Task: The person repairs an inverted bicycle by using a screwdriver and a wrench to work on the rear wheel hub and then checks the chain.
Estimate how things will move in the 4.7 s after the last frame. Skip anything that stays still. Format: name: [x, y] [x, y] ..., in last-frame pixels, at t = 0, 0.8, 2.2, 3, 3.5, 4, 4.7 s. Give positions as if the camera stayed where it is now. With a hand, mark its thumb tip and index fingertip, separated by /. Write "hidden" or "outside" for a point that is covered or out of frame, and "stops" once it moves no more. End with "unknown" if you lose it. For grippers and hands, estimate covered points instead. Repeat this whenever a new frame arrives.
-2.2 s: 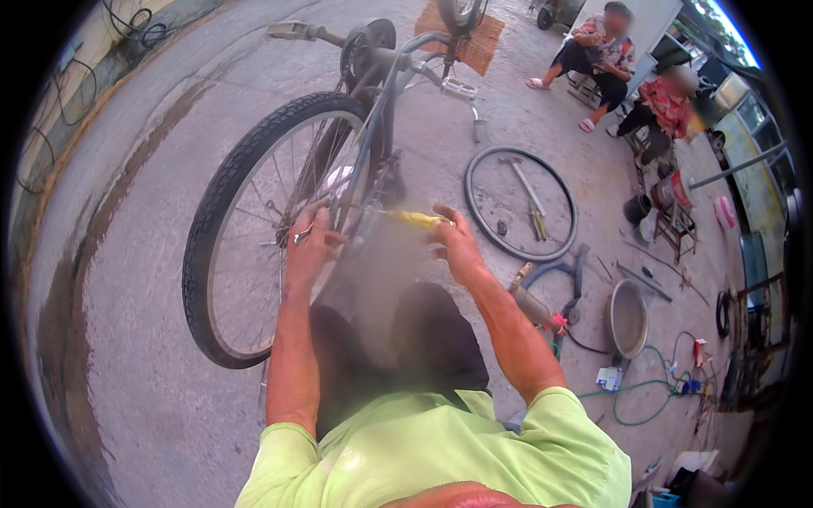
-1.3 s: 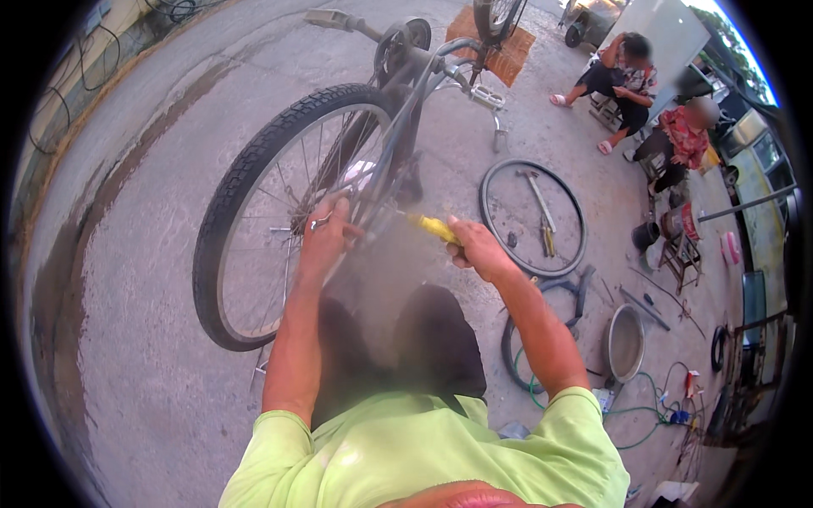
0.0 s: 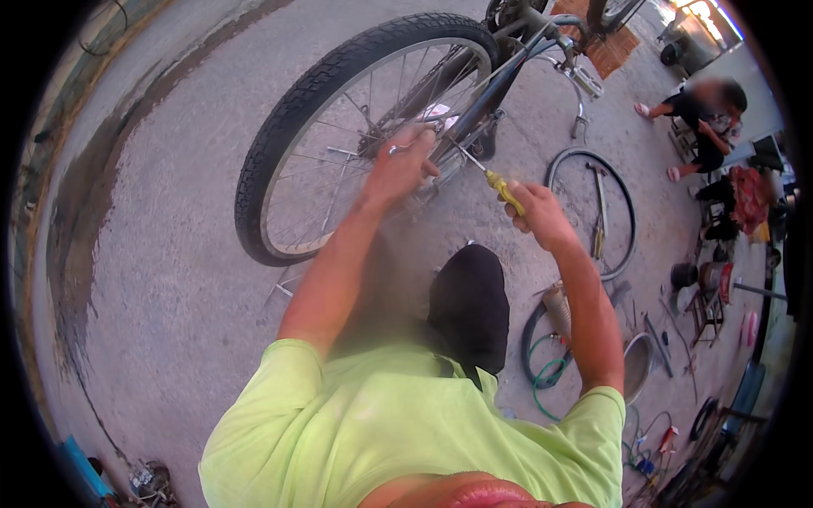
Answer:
yellow-handled screwdriver: [493, 179] [494, 176] [490, 180] [497, 174] [495, 178] [489, 185] [470, 176]
left hand: [430, 132]/[433, 132] [432, 134]/[434, 133] [432, 135]/[435, 133] [433, 135]/[435, 133] [433, 136]/[434, 133] [432, 138]/[433, 135] [415, 132]/[416, 130]
right hand: [509, 190]/[509, 194] [502, 195]/[511, 184] [504, 187]/[500, 195] [503, 189]/[509, 186] [504, 184]/[507, 184] [496, 187]/[492, 200] [486, 186]/[484, 200]

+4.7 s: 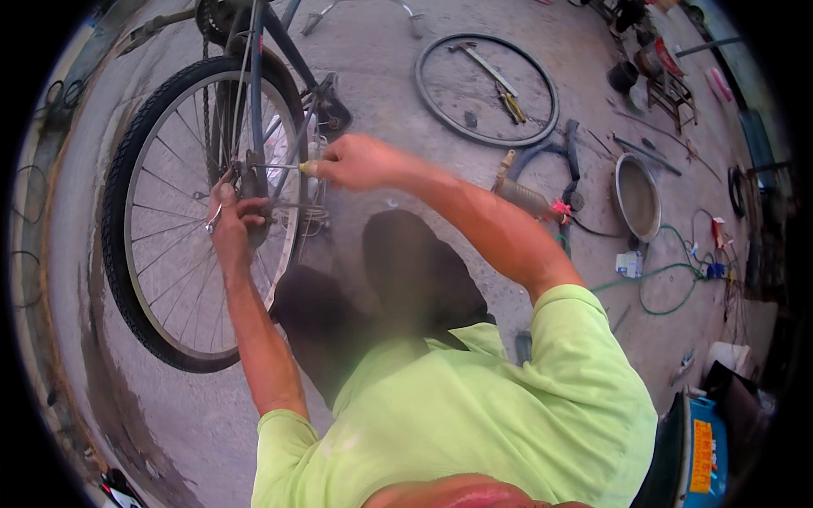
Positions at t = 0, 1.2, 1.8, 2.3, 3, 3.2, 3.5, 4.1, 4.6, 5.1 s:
yellow-handled screwdriver: [305, 168] hidden hidden [413, 252] [413, 252] [413, 252] [413, 252] hidden hidden hidden
small silver wrench: [215, 217] [185, 250] [343, 314] [354, 329] [354, 329] [354, 329] [354, 329] [354, 329] hidden hidden
dark metal pliers: hidden [327, 292] [327, 292] [327, 292] [327, 292] [327, 292] [290, 289] [289, 289] [280, 293] [280, 293]
left hand: [225, 184]/[236, 174] [199, 219]/[191, 203] [352, 313]/[350, 316] [296, 349]/[291, 348] [264, 319]/[265, 314] [287, 306]/[290, 304] [298, 296]/[302, 297] [302, 298]/[304, 300] [292, 301]/[304, 311] [288, 303]/[301, 314]
right hand: [313, 168]/[332, 176] [268, 176]/[278, 180] [272, 171]/[278, 172] [270, 168]/[283, 173] [294, 150]/[294, 152] [317, 135]/[309, 138] [358, 131]/[348, 128] [340, 141]/[337, 146] [379, 160]/[379, 147] [351, 287]/[358, 286]

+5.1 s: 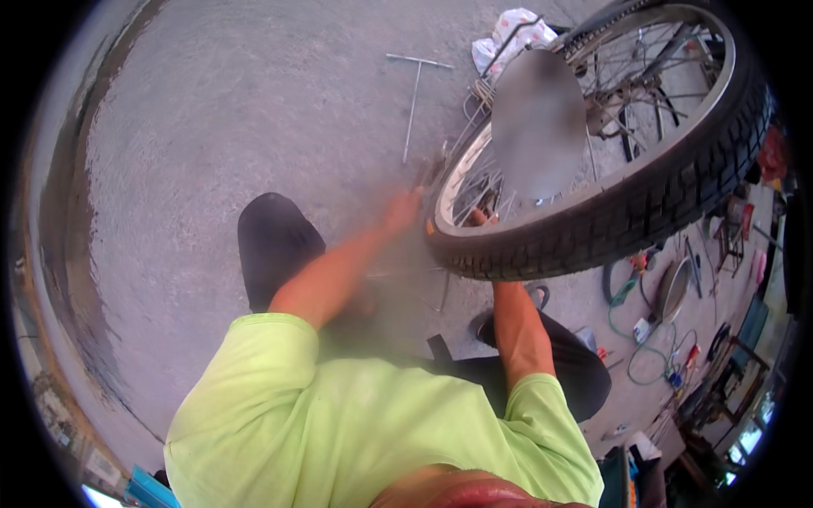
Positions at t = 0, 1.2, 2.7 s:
dark metal pliers: [431, 173] [469, 89] [494, 81]
left hand: [421, 188]/[415, 205] [452, 93]/[449, 124] [480, 88]/[474, 107]
right hand: [482, 210]/[482, 211] [553, 167]/[535, 174] [572, 163]/[549, 160]

